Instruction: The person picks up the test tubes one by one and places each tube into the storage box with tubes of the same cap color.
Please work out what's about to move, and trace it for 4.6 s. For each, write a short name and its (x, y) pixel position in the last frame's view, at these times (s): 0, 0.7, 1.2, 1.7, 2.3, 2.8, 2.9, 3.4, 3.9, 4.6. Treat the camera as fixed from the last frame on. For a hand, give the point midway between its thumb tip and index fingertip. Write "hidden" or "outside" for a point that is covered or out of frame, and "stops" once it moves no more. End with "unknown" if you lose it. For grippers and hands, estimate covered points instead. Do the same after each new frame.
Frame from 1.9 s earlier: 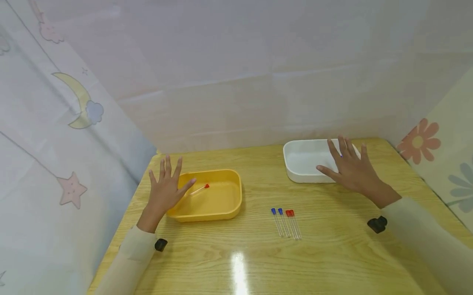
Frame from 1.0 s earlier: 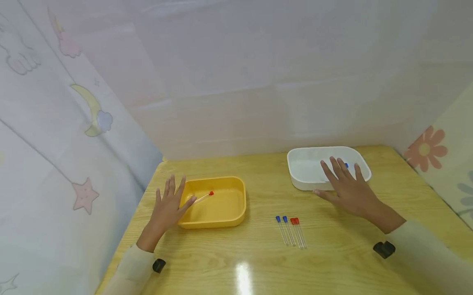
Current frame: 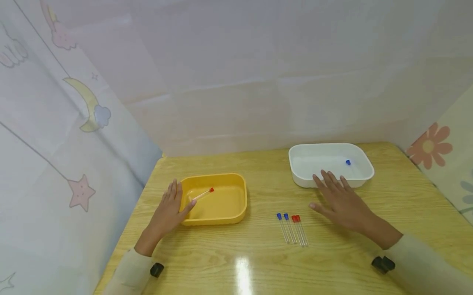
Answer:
right hand: (319, 192) (313, 198) (309, 206) (309, 217) (307, 228) unknown

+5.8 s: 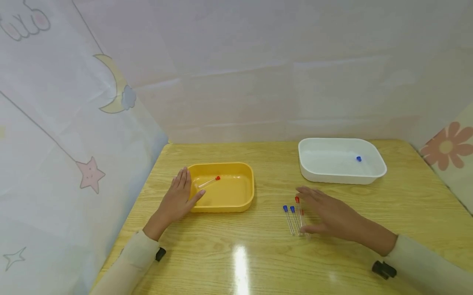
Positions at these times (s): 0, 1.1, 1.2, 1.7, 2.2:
red-capped test tube: (300, 214) (282, 204) (279, 203) (271, 197) (260, 192)
right hand: (304, 211) (286, 204) (283, 202) (275, 196) (264, 191)

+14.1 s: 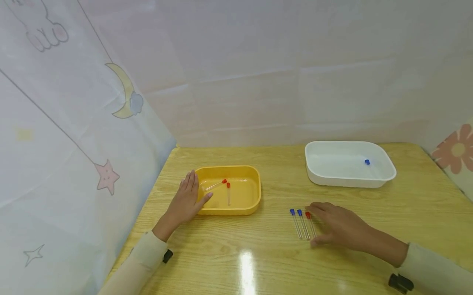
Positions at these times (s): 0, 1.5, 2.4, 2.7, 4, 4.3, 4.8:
red-capped test tube: (313, 227) (313, 227) (312, 224) (311, 222) (293, 219) (290, 219) (283, 214)
right hand: (315, 226) (317, 228) (316, 225) (316, 223) (297, 219) (293, 219) (285, 213)

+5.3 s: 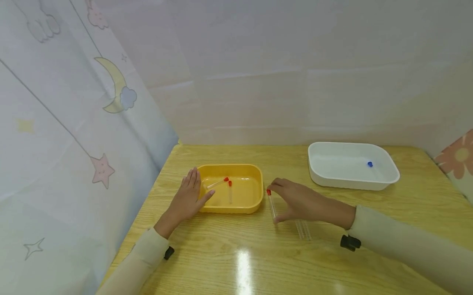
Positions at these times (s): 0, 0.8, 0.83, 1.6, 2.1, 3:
red-capped test tube: (273, 206) (264, 199) (263, 199) (258, 196) (254, 196) (251, 194)
right hand: (275, 207) (266, 199) (266, 199) (260, 195) (257, 195) (254, 194)

